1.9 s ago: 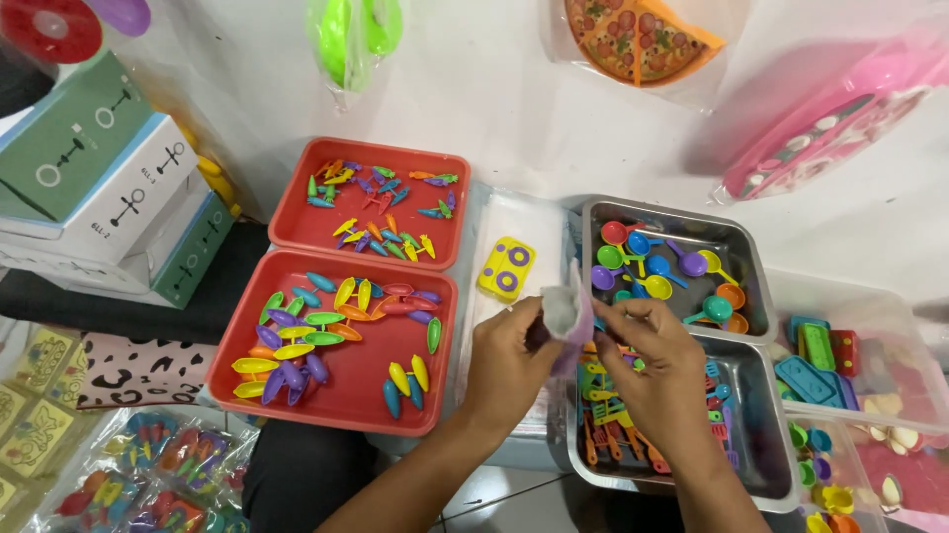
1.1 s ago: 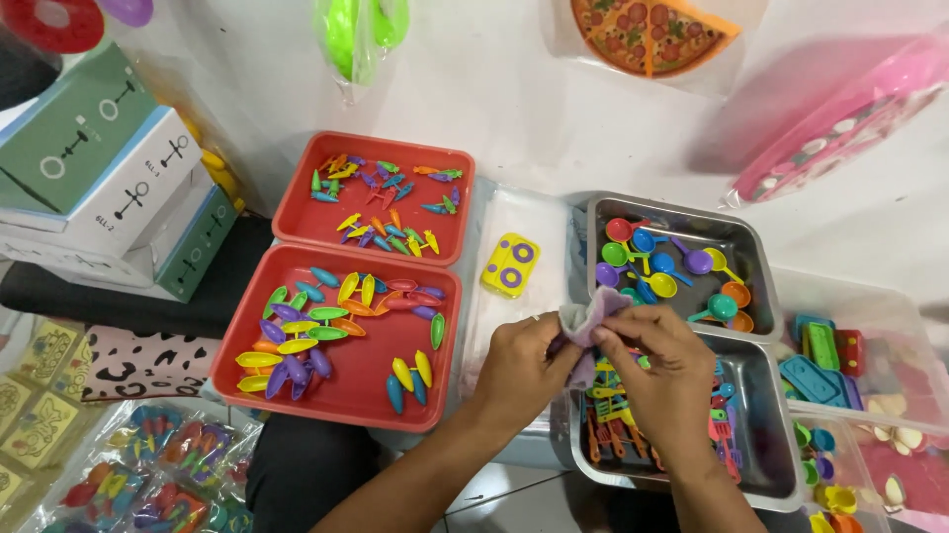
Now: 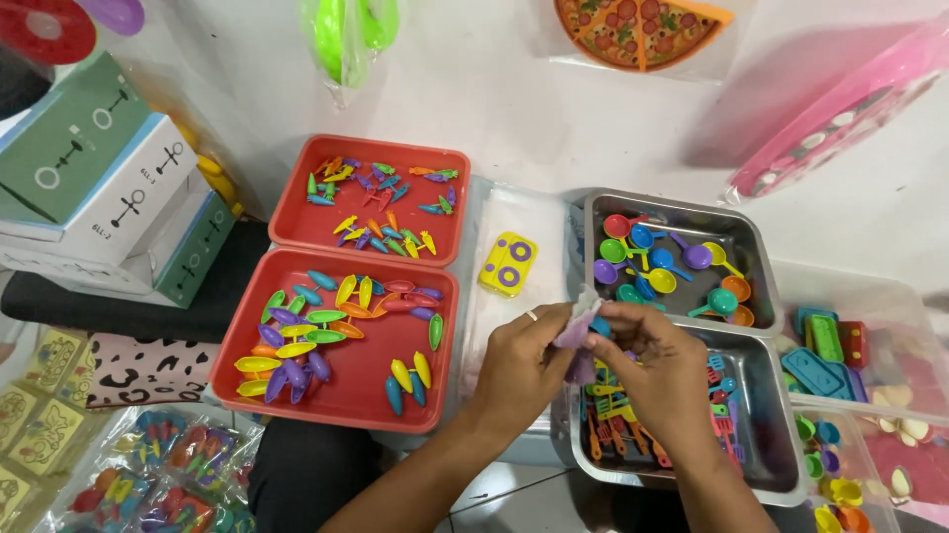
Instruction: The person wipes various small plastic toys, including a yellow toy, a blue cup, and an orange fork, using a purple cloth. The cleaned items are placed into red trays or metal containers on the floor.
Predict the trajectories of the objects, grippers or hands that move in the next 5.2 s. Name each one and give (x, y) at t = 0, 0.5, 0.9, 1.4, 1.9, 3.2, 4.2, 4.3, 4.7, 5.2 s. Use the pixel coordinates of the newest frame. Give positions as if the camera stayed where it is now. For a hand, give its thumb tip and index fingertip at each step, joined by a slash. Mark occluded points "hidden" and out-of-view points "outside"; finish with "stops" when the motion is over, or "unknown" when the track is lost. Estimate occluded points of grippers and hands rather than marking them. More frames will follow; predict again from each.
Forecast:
purple and grey cloth: (578, 333) (581, 339) (476, 276) (466, 275) (488, 278) (575, 313) (586, 394) (589, 394) (546, 335) (546, 342)
small blue toy cup: (599, 326) (614, 320) (567, 288) (534, 269) stops
yellow toy pan: (661, 280) (661, 280) hidden hidden hidden (612, 315) (598, 324) (597, 325) (591, 329) (580, 323)
left hand: (578, 345)/(582, 313) (575, 334)/(587, 312) (453, 250)/(467, 250) (447, 252)/(457, 251) (473, 261)/(478, 255) (582, 341)/(594, 346) (568, 397)/(578, 377) (573, 394)/(586, 369) (539, 339)/(545, 348) (542, 347)/(556, 345)
right hand: (590, 346)/(605, 309) (622, 324)/(622, 296) (578, 288)/(579, 271) (597, 244)/(593, 244) (681, 285)/(691, 273) (611, 347)/(618, 333) (617, 401)/(622, 406) (619, 401)/(619, 399) (594, 388)/(587, 353) (589, 373)/(576, 355)

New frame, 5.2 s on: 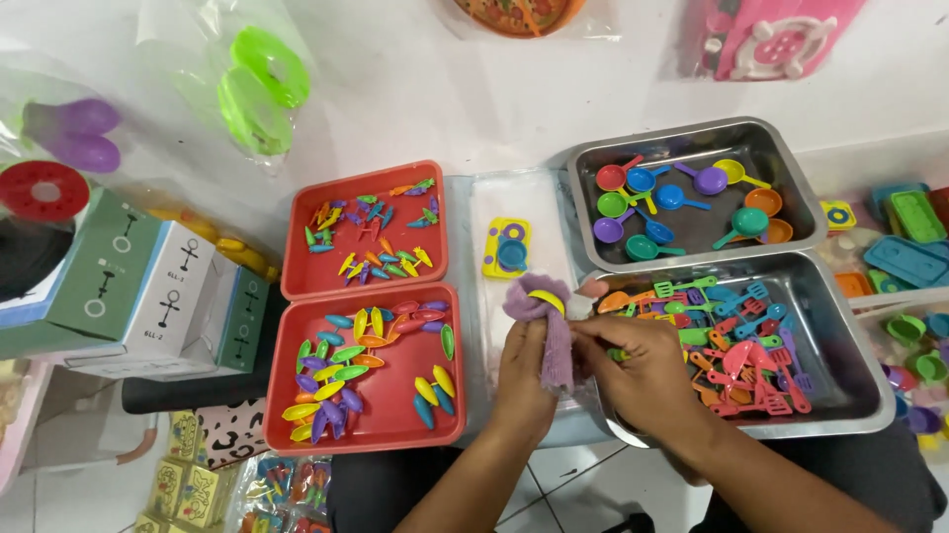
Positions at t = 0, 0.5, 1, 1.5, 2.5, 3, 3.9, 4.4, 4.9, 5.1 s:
purple and grey cloth: (546, 320) (585, 319) (581, 329) (472, 274) (478, 280) (480, 283) (500, 289) (592, 330) (599, 347) (598, 339)
yellow toy pan: (547, 301) (550, 307) (553, 314) (556, 320) (539, 311) stops
orange toy cutlery set: (614, 303) (614, 303) (614, 303) (614, 303) (614, 303) (614, 303) (661, 274) (621, 318) (630, 309) (630, 348)
left hand: (540, 326)/(558, 319) (575, 322)/(579, 298) (570, 326)/(555, 315) (410, 273)/(453, 264) (454, 260)/(466, 260) (463, 261)/(474, 258) (497, 275)/(506, 291) (559, 323)/(594, 322) (600, 323)/(594, 339) (599, 335)/(604, 332)
right hand: (578, 345)/(560, 330) (626, 336)/(608, 331) (614, 327)/(593, 324) (595, 323)/(585, 314) (660, 337)/(658, 313) (652, 336)/(656, 321) (681, 277)/(678, 261) (626, 303)/(626, 276) (620, 307)/(620, 285) (617, 316)/(612, 295)

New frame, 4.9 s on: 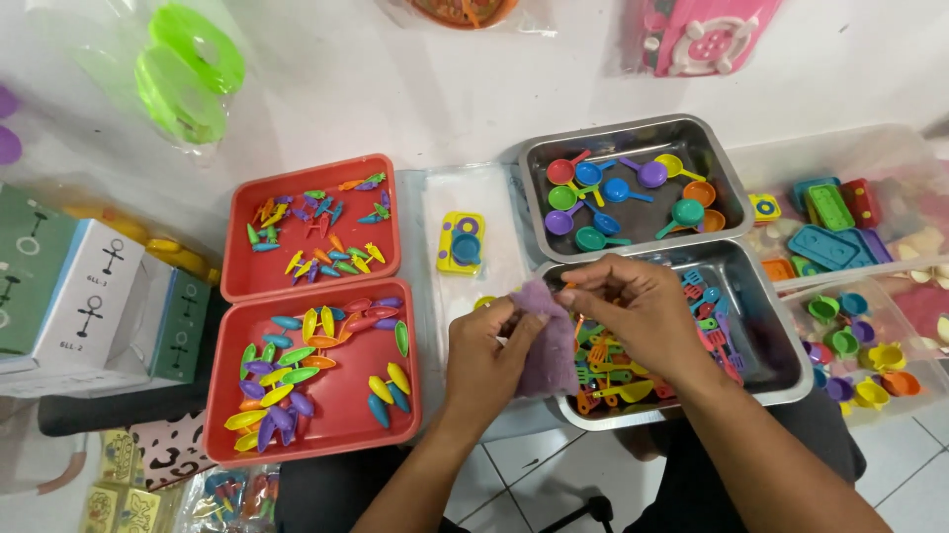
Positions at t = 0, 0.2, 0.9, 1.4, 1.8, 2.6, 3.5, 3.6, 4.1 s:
purple and grey cloth: (546, 341) (545, 333) (554, 358) (544, 327) (522, 304) (534, 325) stops
orange toy cutlery set: (575, 302) (576, 341) (581, 312) (571, 303) (597, 261) (548, 281) (566, 261) (566, 262) (566, 269)
left hand: (546, 317)/(540, 333) (545, 329)/(551, 326) (538, 328)/(548, 333) (550, 320)/(549, 300) (502, 286)/(521, 275) (528, 316)/(540, 296) (531, 295)/(539, 293) (530, 295)/(537, 292) (524, 295)/(532, 301)
right hand: (566, 301)/(565, 279) (563, 310)/(558, 289) (577, 321)/(548, 297) (589, 290)/(585, 278) (638, 242)/(637, 243) (574, 305)/(570, 303) (553, 307)/(564, 275) stops

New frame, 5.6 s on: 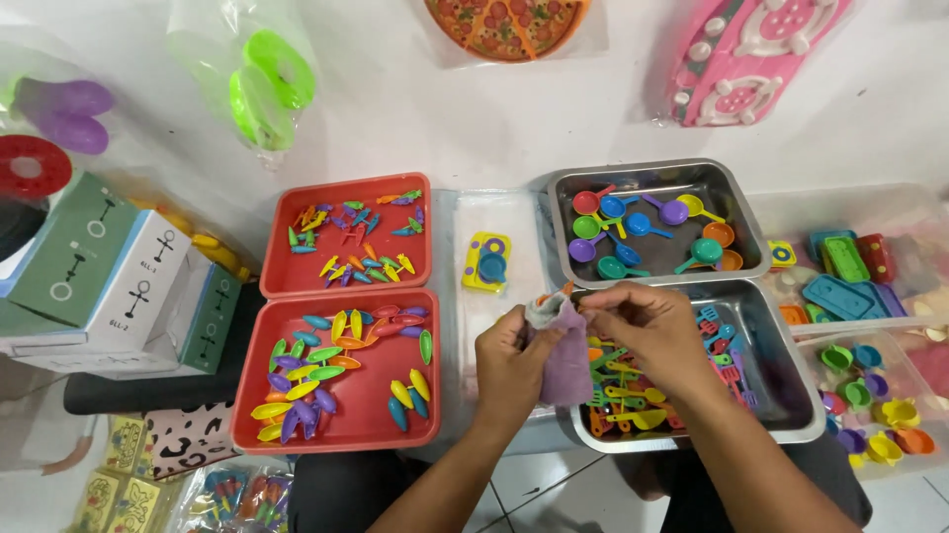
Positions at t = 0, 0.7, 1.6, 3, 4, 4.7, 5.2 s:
purple and grey cloth: (560, 348) (434, 303) (602, 308) (631, 276) (584, 315) (588, 325) (580, 323)
orange toy cutlery set: (564, 296) (539, 349) (498, 311) stops
small green toy vegetable piece: hidden hidden hidden (426, 234) (539, 320) hidden hidden
left hand: (565, 328)/(558, 329) (429, 278)/(432, 277) (509, 345)/(512, 331) (425, 243)/(423, 210) (546, 331)/(545, 309) (555, 332)/(554, 307) (560, 330)/(557, 314)
right hand: (584, 320)/(586, 304) (556, 339)/(558, 311) (622, 298)/(616, 285) (647, 272)/(633, 263) (594, 320)/(587, 298) (592, 320)/(590, 321) (584, 316)/(580, 322)

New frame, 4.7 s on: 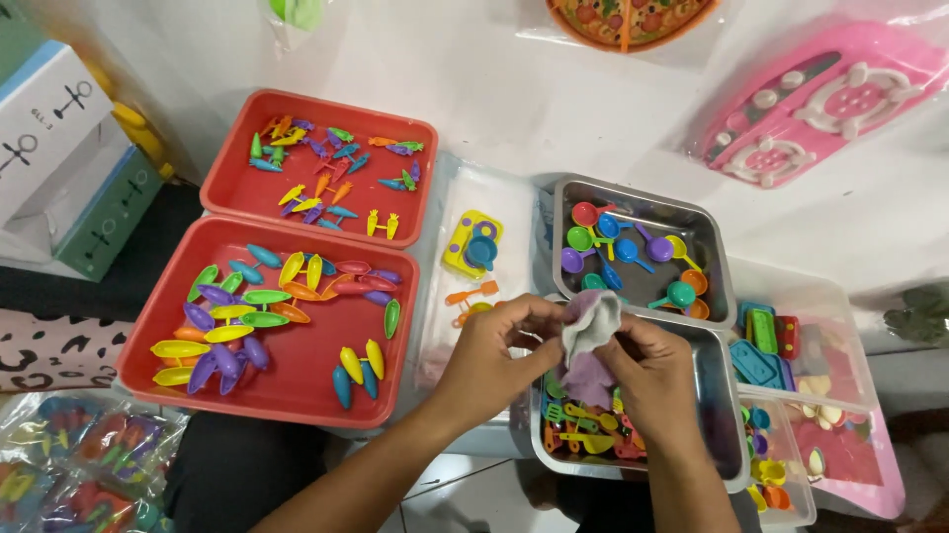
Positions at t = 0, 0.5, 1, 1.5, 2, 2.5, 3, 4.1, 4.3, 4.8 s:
purple and grey cloth: (589, 343) (586, 340) (582, 342) (592, 339) (579, 342) (602, 315) (606, 307) (584, 321) (586, 323) (595, 334)
right hand: (594, 340)/(592, 340) (591, 334)/(586, 339) (586, 338)/(586, 343) (592, 335)/(589, 334) (592, 335)/(589, 323) (601, 327)/(612, 317) (618, 333)/(610, 306) (585, 326)/(595, 299) (586, 325)/(591, 315) (590, 328)/(602, 346)

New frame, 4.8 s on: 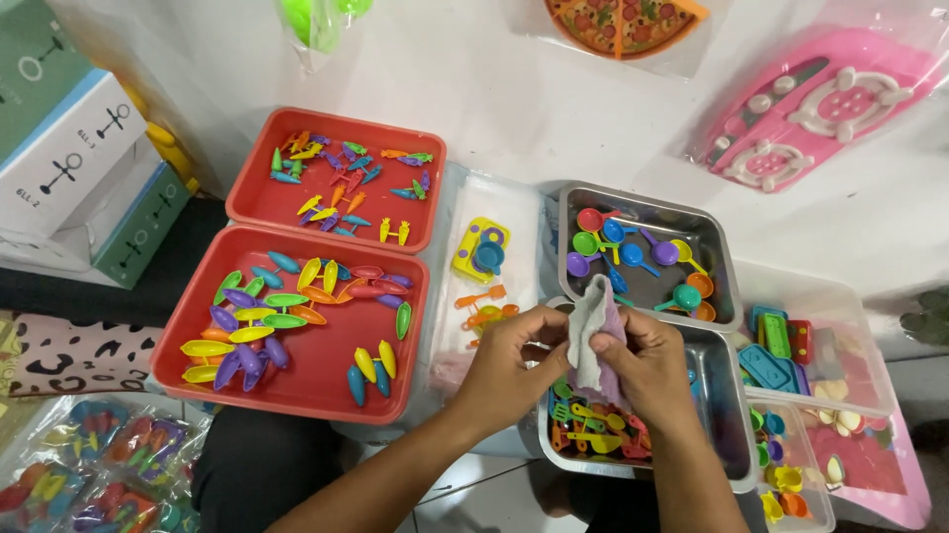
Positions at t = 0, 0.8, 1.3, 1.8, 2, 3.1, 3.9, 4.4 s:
purple and grey cloth: (595, 341) (588, 337) (579, 331) (581, 318) (581, 329) (641, 311) (601, 315) (622, 303)
small green toy vegetable piece: hidden hidden (561, 314) (549, 306) (561, 317) (495, 294) stops
orange toy vegetable piece: (313, 303) (313, 303) (313, 303) (313, 303) (313, 303) (313, 303) (350, 294) (378, 288)
left hand: (578, 348)/(582, 335) (576, 345)/(568, 326) (566, 328)/(556, 305) (555, 316)/(552, 298) (560, 323)/(564, 306) (494, 308)/(508, 276) (305, 326)/(314, 293) (369, 283)/(359, 284)
right hand: (589, 335)/(602, 352) (594, 330)/(586, 336) (578, 332)/(579, 333) (602, 316)/(584, 321) (669, 304)/(574, 306) (663, 304)/(648, 296) (620, 306)/(610, 301) (649, 300)/(643, 293)

